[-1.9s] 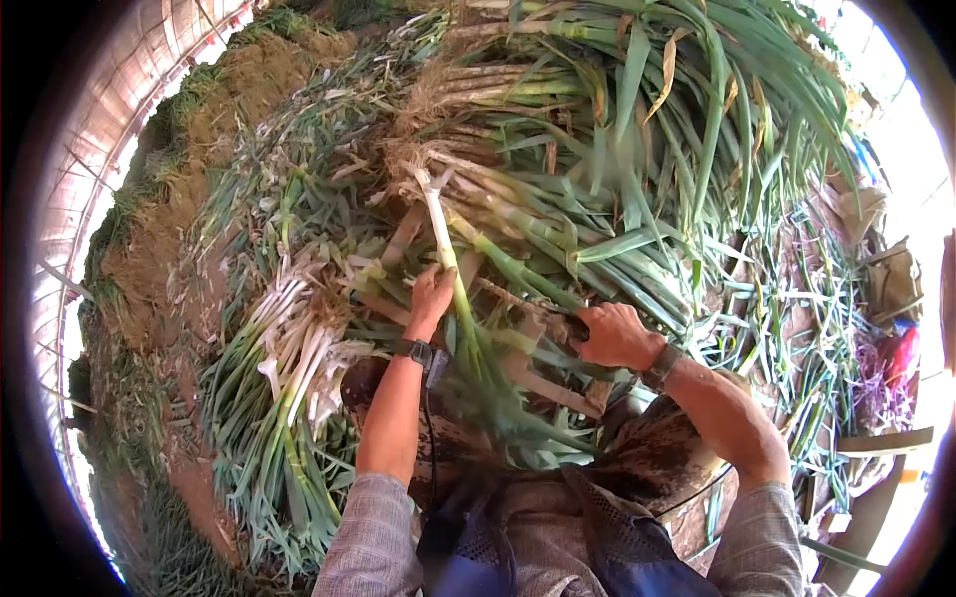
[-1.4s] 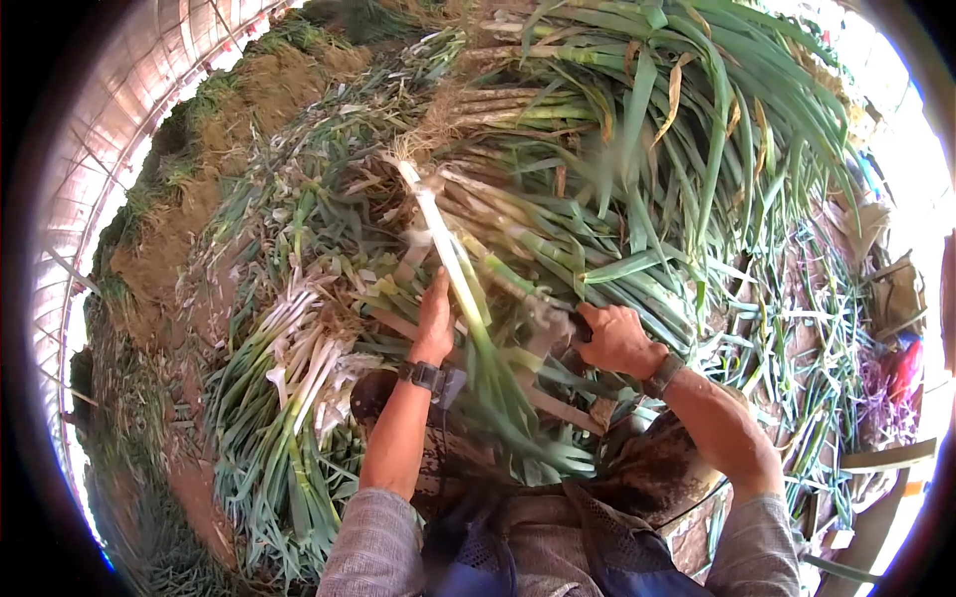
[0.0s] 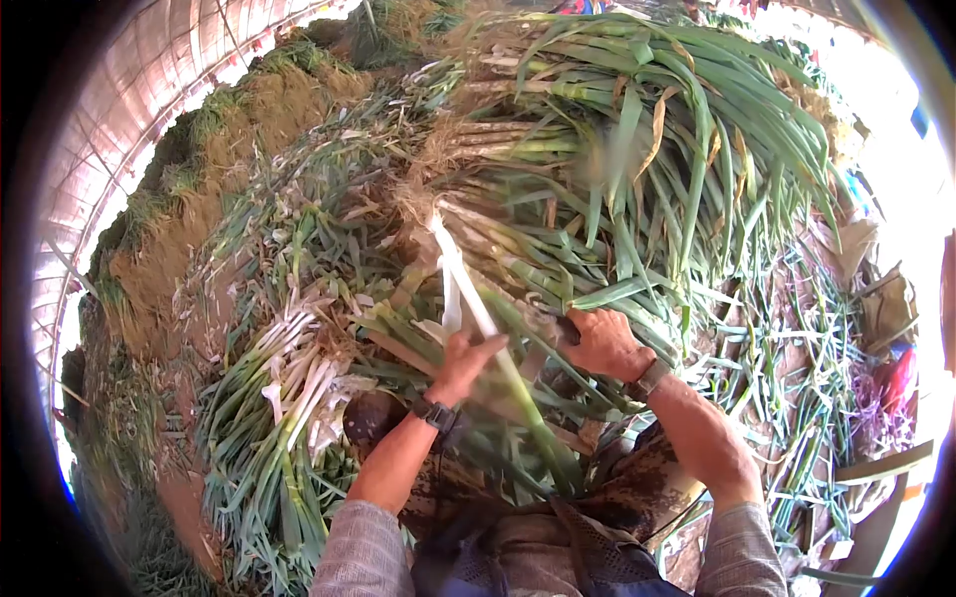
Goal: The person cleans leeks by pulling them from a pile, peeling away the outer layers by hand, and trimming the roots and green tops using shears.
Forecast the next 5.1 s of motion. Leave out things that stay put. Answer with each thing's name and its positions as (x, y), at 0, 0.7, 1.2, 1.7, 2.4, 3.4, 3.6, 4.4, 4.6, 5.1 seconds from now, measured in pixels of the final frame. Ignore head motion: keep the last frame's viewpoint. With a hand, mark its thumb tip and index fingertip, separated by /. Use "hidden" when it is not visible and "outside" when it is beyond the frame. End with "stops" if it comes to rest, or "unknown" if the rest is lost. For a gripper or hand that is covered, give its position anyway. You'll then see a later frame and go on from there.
black-handled trimming tool: (544, 321) (540, 328) (552, 321) (560, 350) (575, 338) (586, 335) (583, 332) (599, 349) (596, 356) (599, 374)
leek with white stalk: (502, 358) (497, 368) (491, 356) (293, 315) hidden hidden hidden hidden hidden hidden
leek with white stalk: (508, 313) (508, 313) (508, 313) (508, 313) (508, 313) (510, 316) (500, 315) (538, 336) (538, 344) (529, 348)
left hand: (503, 334)/(499, 330) (501, 344)/(499, 346) (489, 337)/(490, 341) (217, 244)/(237, 248) (454, 282)/(452, 288) (536, 323)/(537, 325) (517, 317)/(524, 323) (534, 332)/(533, 319) (539, 349)/(541, 342) (490, 314)/(493, 315)
right hand: (558, 336)/(569, 316) (556, 341)/(566, 324) (560, 335)/(570, 326) (583, 362)/(588, 346) (596, 351)/(601, 341) (603, 343)/(619, 344) (596, 343)/(611, 341) (619, 362)/(625, 348) (618, 370)/(625, 354) (626, 383)/(631, 374)

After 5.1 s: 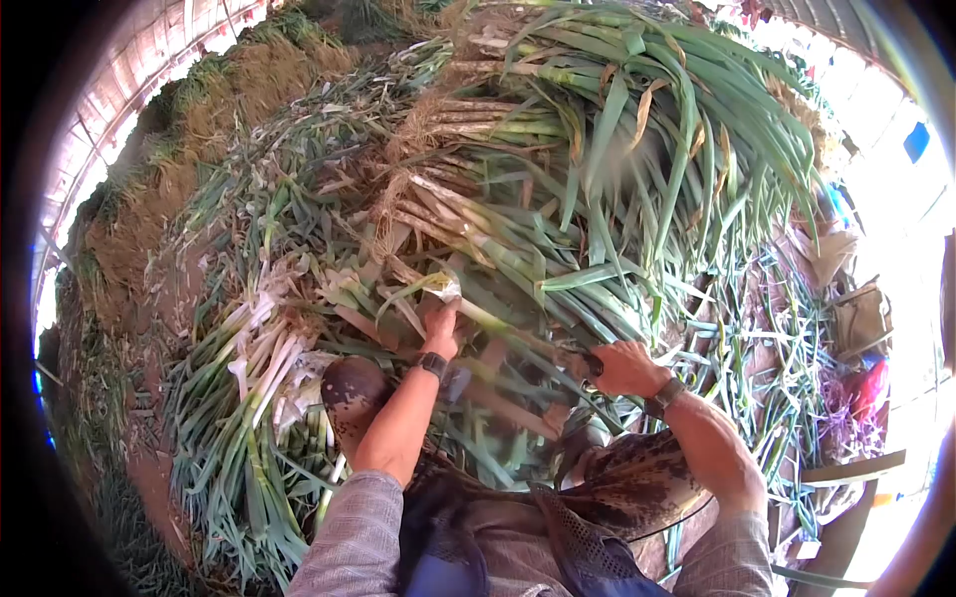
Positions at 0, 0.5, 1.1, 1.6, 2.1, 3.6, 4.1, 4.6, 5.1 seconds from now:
black-handled trimming tool: (568, 358) (570, 353) (526, 316) (541, 317) (556, 345) (546, 306) (523, 311) (531, 317) (529, 352)
leek with white stalk: (497, 328) (519, 333) (519, 323) (516, 325) (497, 330) (503, 324) (503, 327) (508, 331) (450, 306)
left hand: (459, 293)/(462, 294) (492, 308)/(506, 306) (517, 331)/(526, 322) (498, 314)/(519, 307) (435, 278)/(451, 272) (482, 272)/(482, 264) (475, 281)/(475, 275) (448, 281)/(455, 279) (402, 261)/(408, 261)
right hand: (594, 368)/(599, 360) (591, 361)/(596, 343) (549, 337)/(556, 319) (556, 333)/(566, 320) (574, 359)/(574, 339) (564, 323)/(572, 308) (541, 312)/(549, 303) (550, 329)/(559, 317) (556, 364)/(561, 353)

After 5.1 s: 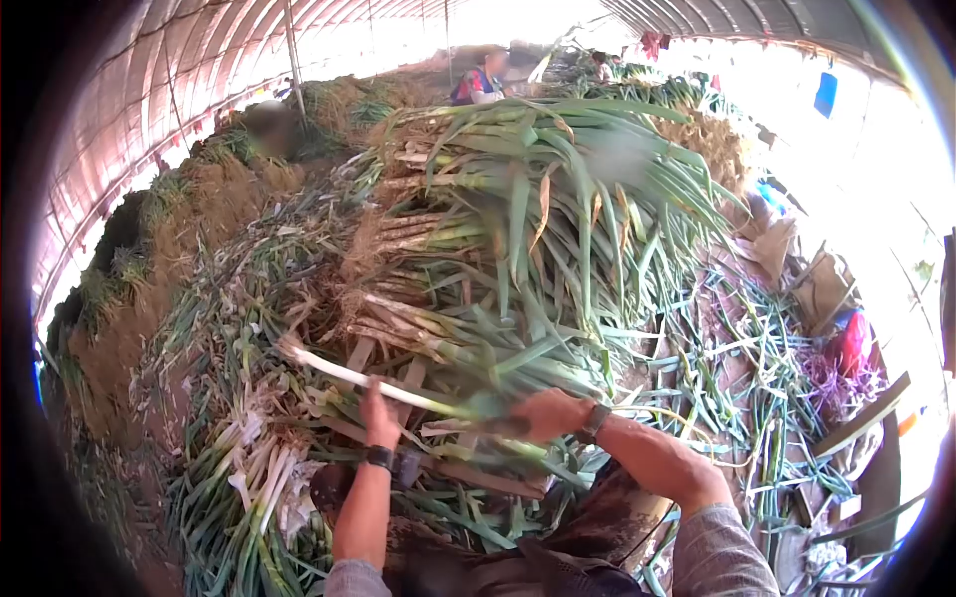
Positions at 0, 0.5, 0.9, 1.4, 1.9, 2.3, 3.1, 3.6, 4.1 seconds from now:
black-handled trimming tool: (493, 425) (521, 416) (523, 382) (528, 376) (559, 403) (524, 396) (469, 368) (534, 393) (546, 395)
leek with white stalk: (418, 400) (124, 300) hidden hidden hidden hidden hidden hidden hidden
thick leek with white stalk: hidden hidden (434, 355) (448, 352) (489, 388) (483, 393) (495, 400) (466, 384) (454, 377)
left hand: (371, 369)/(376, 369) (133, 283)/(125, 276) (373, 354)/(377, 354) (447, 339)/(440, 336) (504, 389)/(503, 387) (505, 397)/(502, 394) (510, 403)/(512, 404) (478, 388)/(484, 388) (439, 353)/(447, 355)
right hand: (518, 430)/(522, 420) (540, 427)/(545, 411) (540, 399)/(548, 386) (540, 385)/(551, 380) (576, 411)/(585, 402) (541, 402)/(548, 390) (478, 380)/(492, 371) (551, 403)/(563, 392) (564, 405)/(568, 397)

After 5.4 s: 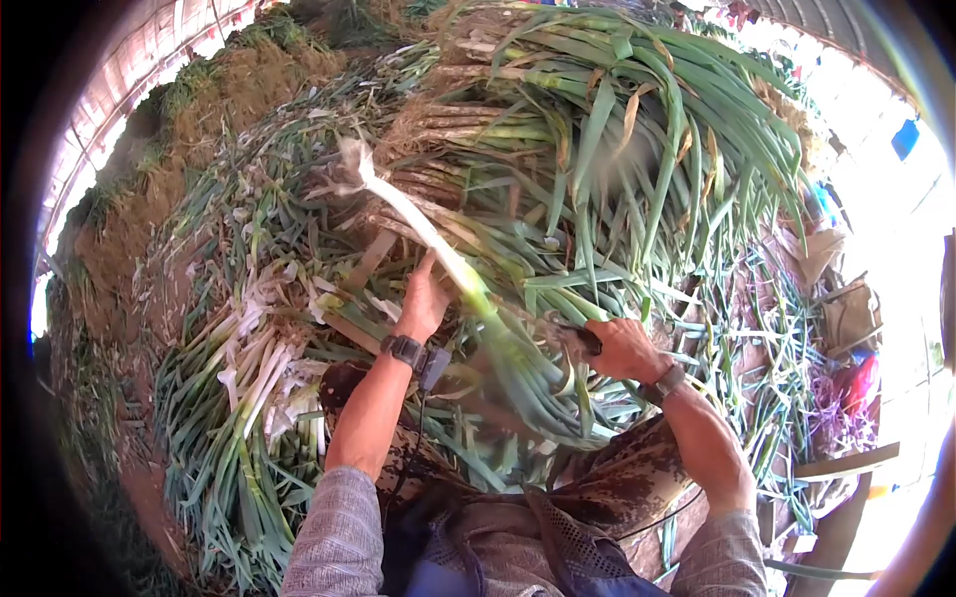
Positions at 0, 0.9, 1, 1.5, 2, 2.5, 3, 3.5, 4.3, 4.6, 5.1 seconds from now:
black-handled trimming tool: (559, 334) (540, 312) (530, 304) (514, 309) (534, 340) (563, 314) (563, 315) (580, 312) (550, 348) (564, 328) (573, 360)
thick leek with white stalk: (475, 296) (488, 307) (489, 306) (453, 301) (324, 257) (196, 313) (256, 331) stops
leek with long green leaves: hidden hidden hidden hidden hidden (485, 276) (491, 273) (505, 285) (471, 314) (486, 311) (482, 342)
small bunch of unpeeled leeks: hidden hidden hidden hidden hidden (477, 248) (481, 244) (492, 260) (465, 273) stops
left hand: (435, 247)/(449, 245) (447, 253)/(472, 247) (440, 254)/(473, 250) (399, 246)/(425, 246) (277, 216)/(290, 219) (194, 262)/(187, 258) (472, 245)/(462, 236) (503, 255)/(493, 254) (443, 299)/(439, 296) (459, 284)/(463, 286) (458, 312)/(458, 314)
right hand: (583, 345)/(591, 333) (557, 326)/(565, 309) (550, 320)/(555, 299) (535, 321)/(541, 310) (551, 352)/(553, 338) (577, 339)/(591, 329) (580, 330)/(590, 322) (590, 326)/(598, 320) (572, 361)/(581, 347) (583, 341)/(592, 334) (593, 366)/(602, 357)

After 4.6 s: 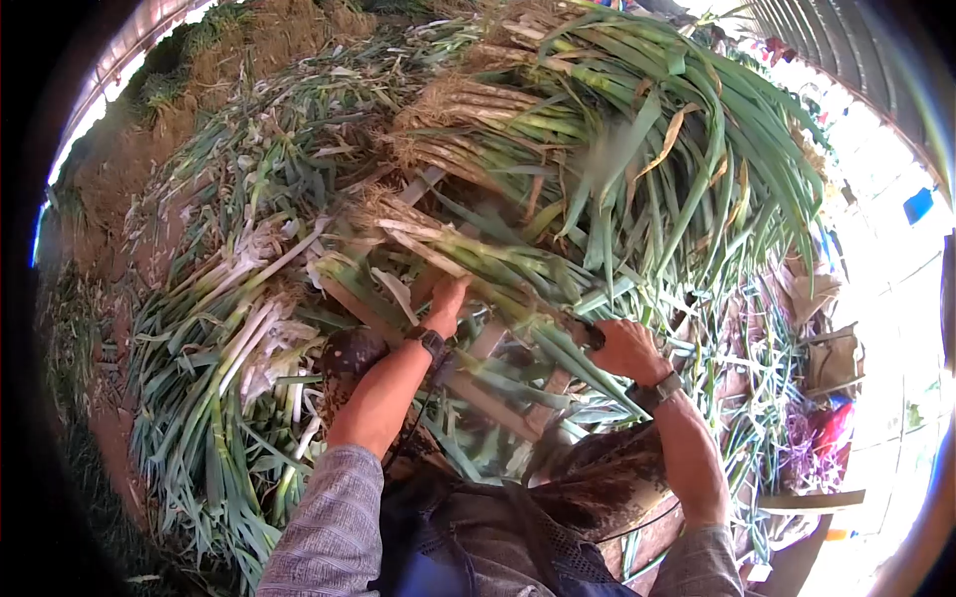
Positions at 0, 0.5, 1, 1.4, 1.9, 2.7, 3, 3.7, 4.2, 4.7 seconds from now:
black-handled trimming tool: (572, 328) (576, 361) (553, 350) (549, 341) (558, 334) (521, 308) (522, 331) (510, 320) (534, 344) (541, 354)
leek with long green leaves: (493, 298) (487, 330) (486, 321) (494, 322) (502, 309) (509, 333) (503, 341) (501, 340) (430, 297) (428, 295)
left hand: (468, 267)/(471, 269) (465, 295)/(463, 298) (446, 286)/(456, 293) (457, 281)/(454, 282) (468, 281)/(475, 283) (493, 315)/(504, 324) (481, 309)/(491, 320) (486, 313)/(495, 321) (386, 250)/(394, 254) (392, 248)/(388, 253)
right hand: (590, 345)/(599, 339) (596, 371)/(604, 362) (578, 360)/(579, 348) (570, 353)/(579, 344) (571, 340)/(575, 330) (536, 321)/(544, 310) (535, 336)/(543, 324) (522, 324)/(540, 327) (549, 351)/(558, 343) (568, 359)/(572, 346)

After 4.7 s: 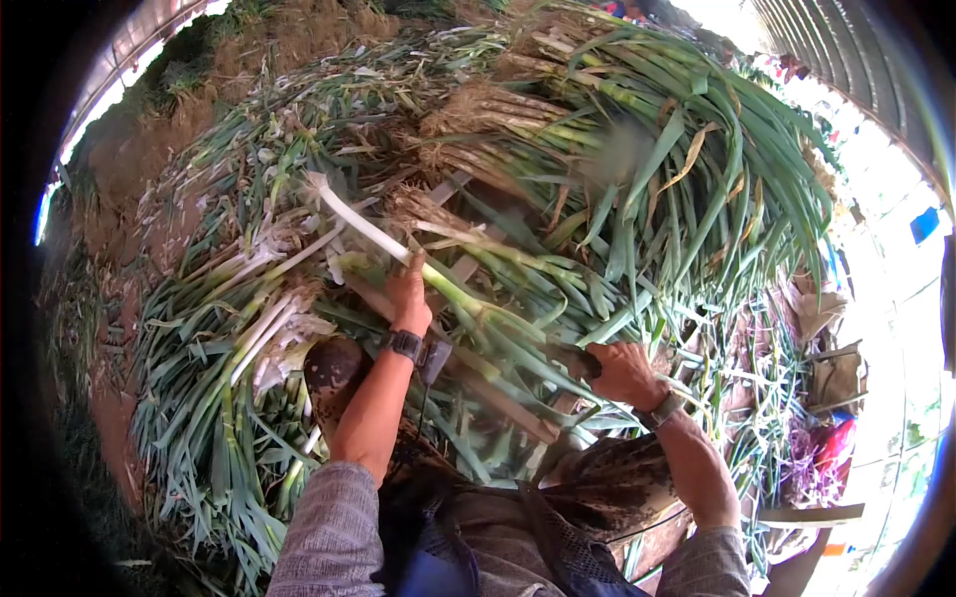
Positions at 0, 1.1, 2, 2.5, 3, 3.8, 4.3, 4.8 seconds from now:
black-handled trimming tool: (563, 357) (556, 346) (567, 343) (561, 332) (573, 341) (579, 332) (580, 318) (573, 308)
leek with long green leaves: (456, 294) (466, 299) (475, 296) (493, 309) (503, 314) (518, 312) (518, 299) (527, 292)
left hand: (422, 247)/(415, 252) (439, 260)/(438, 262) (440, 256)/(450, 255) (455, 271)/(463, 279) (495, 305)/(491, 298) (461, 249)/(472, 245) (477, 230)/(497, 226) (485, 219)/(494, 212)
right hand: (588, 362)/(593, 350) (581, 356)/(585, 350) (579, 350)/(587, 345) (576, 344)/(584, 336) (591, 356)/(596, 347) (601, 343)/(596, 325) (600, 334)/(597, 318) (595, 325)/(593, 307)

